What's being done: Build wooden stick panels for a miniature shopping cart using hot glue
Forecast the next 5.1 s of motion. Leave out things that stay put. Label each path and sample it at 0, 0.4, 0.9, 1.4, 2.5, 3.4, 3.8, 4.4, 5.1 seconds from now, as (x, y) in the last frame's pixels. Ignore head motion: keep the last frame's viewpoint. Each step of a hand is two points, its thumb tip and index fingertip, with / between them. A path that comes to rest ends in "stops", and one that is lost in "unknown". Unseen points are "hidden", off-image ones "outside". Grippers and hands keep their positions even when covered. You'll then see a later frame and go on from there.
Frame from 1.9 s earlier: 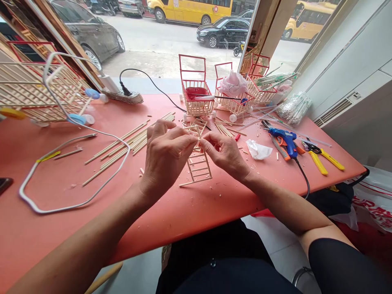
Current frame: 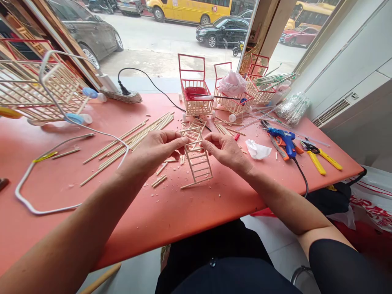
ladder-shaped wooden stick panel: (198, 164) (199, 166) (199, 167) (199, 168) (194, 167) (195, 168) (185, 177) (195, 187) (196, 187)
left hand: (196, 142)/(190, 149) (199, 145)/(192, 150) (197, 150)/(190, 155) (196, 149)/(190, 154) (196, 149)/(188, 154) (196, 149)/(187, 155) (199, 156)/(184, 166) (177, 153)/(181, 155) (210, 152)/(193, 152)
right hand: (197, 140)/(202, 149) (196, 141)/(202, 148) (195, 145)/(203, 149) (196, 144)/(204, 149) (197, 139)/(203, 149) (195, 144)/(204, 152) (198, 151)/(205, 155) (210, 159)/(224, 169) (196, 149)/(200, 151)

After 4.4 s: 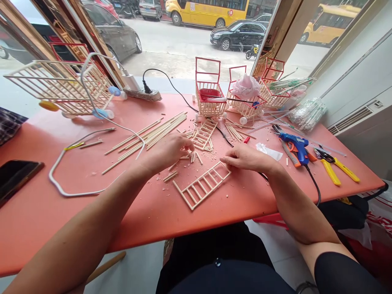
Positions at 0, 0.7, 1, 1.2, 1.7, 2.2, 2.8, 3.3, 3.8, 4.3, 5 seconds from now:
blue hot glue gun: (297, 145) (297, 145) (297, 145) (297, 145) (297, 145) (297, 145) (297, 145) (297, 145) (297, 145) (282, 136) (247, 117)
short wooden stick piece: hidden (211, 148) (219, 164) (221, 168) (220, 174) (221, 173) (213, 150) (216, 149) (214, 148) (213, 146) (198, 128)
left hand: (188, 152)/(191, 154) (223, 153)/(205, 152) (222, 154)/(209, 156) (215, 153)/(209, 157) (213, 157)/(209, 163) (215, 158)/(209, 163) (225, 158)/(212, 153) (217, 155)/(213, 158) (218, 153)/(213, 155) (216, 148)/(214, 149) (203, 133)/(198, 133)
right hand: (220, 160)/(232, 171) (209, 149)/(212, 151) (216, 160)/(219, 163) (223, 164)/(223, 169) (222, 167)/(224, 171) (222, 166)/(224, 170) (211, 150)/(216, 153) (216, 144)/(219, 156) (305, 141)/(303, 148) unknown

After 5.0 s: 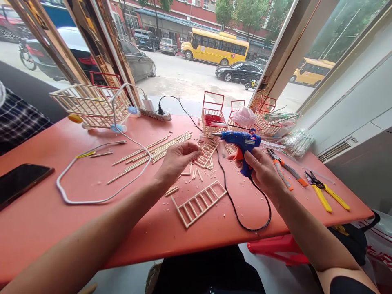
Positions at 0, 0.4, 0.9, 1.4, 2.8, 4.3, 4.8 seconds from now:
blue hot glue gun: (244, 143) (239, 151) (237, 157) (237, 156) (236, 156) (242, 152) (241, 152)
short wooden stick piece: (202, 149) (204, 149) (205, 152) (207, 152) (206, 152) (195, 144) (198, 144)
left hand: (205, 153)/(201, 152) (204, 152)/(204, 152) (206, 154)/(208, 154) (206, 154)/(209, 154) (206, 154)/(209, 155) (198, 148)/(193, 144) (200, 148)/(196, 145)
right hand: (243, 152)/(239, 157) (234, 158)/(230, 160) (235, 161)/(228, 169) (234, 161)/(231, 174) (233, 161)/(233, 173) (239, 157)/(235, 167) (239, 157)/(235, 170)

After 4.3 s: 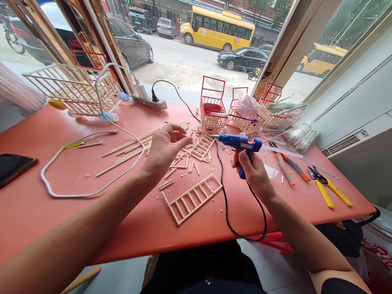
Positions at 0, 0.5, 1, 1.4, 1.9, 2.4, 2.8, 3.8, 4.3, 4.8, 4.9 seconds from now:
blue hot glue gun: (243, 145) (244, 145) (246, 146) (242, 149) (237, 151) (236, 152) (236, 152) (295, 152) (306, 174) (301, 173) (301, 173)
short wooden stick piece: (191, 135) (194, 135) (198, 140) (201, 146) (201, 147) (201, 148) (201, 147) (195, 136) (203, 146) (209, 154) (213, 161)
left hand: (195, 139)/(189, 135) (197, 139)/(193, 136) (203, 141)/(198, 139) (202, 147)/(193, 137) (201, 148)/(195, 145) (201, 149)/(194, 147) (200, 148)/(194, 147) (195, 136)/(184, 136) (203, 147)/(194, 145) (213, 155)/(202, 153) (218, 159)/(206, 156)
right hand: (240, 150)/(235, 161) (239, 150)/(234, 164) (239, 151)/(234, 165) (236, 155)/(232, 169) (232, 157)/(231, 167) (231, 158)/(232, 168) (231, 158)/(230, 167) (305, 142)/(282, 159) (301, 158)/(299, 172) (300, 170)/(310, 180) (301, 162)/(303, 168)

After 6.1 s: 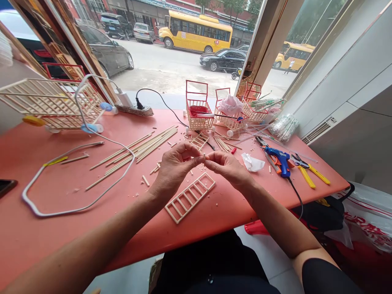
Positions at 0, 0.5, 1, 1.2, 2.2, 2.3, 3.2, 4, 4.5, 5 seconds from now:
ladder-shaped wooden stick panel: (190, 198) (190, 198) (190, 198) (190, 198) (192, 197) (193, 197) (185, 183) stops
left hand: (211, 158)/(198, 156) (211, 157)/(204, 157) (210, 159)/(205, 159) (211, 160)/(204, 161) (194, 179)/(192, 183) (193, 179)/(193, 182) (192, 166)/(193, 173) stops

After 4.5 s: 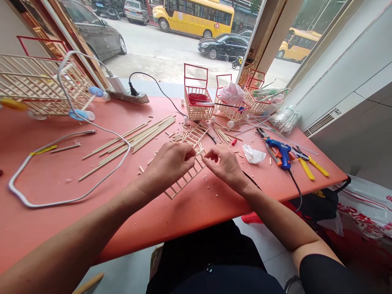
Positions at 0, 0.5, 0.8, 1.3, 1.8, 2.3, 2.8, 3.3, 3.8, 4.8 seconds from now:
left hand: (191, 158)/(192, 165) (192, 157)/(193, 163) (195, 158)/(195, 162) (194, 158)/(195, 163) (193, 158)/(196, 162) (195, 159)/(196, 165) (194, 158)/(195, 164) (194, 158)/(196, 163) (193, 151)/(193, 156) (200, 157)/(195, 164)
right hand: (203, 158)/(206, 162) (202, 154)/(205, 150) (198, 158)/(203, 159) (198, 158)/(205, 162) (199, 157)/(206, 163) (199, 159)/(209, 165) (201, 159)/(208, 165) (199, 160)/(208, 166) (206, 152)/(210, 157) (206, 154)/(208, 160)

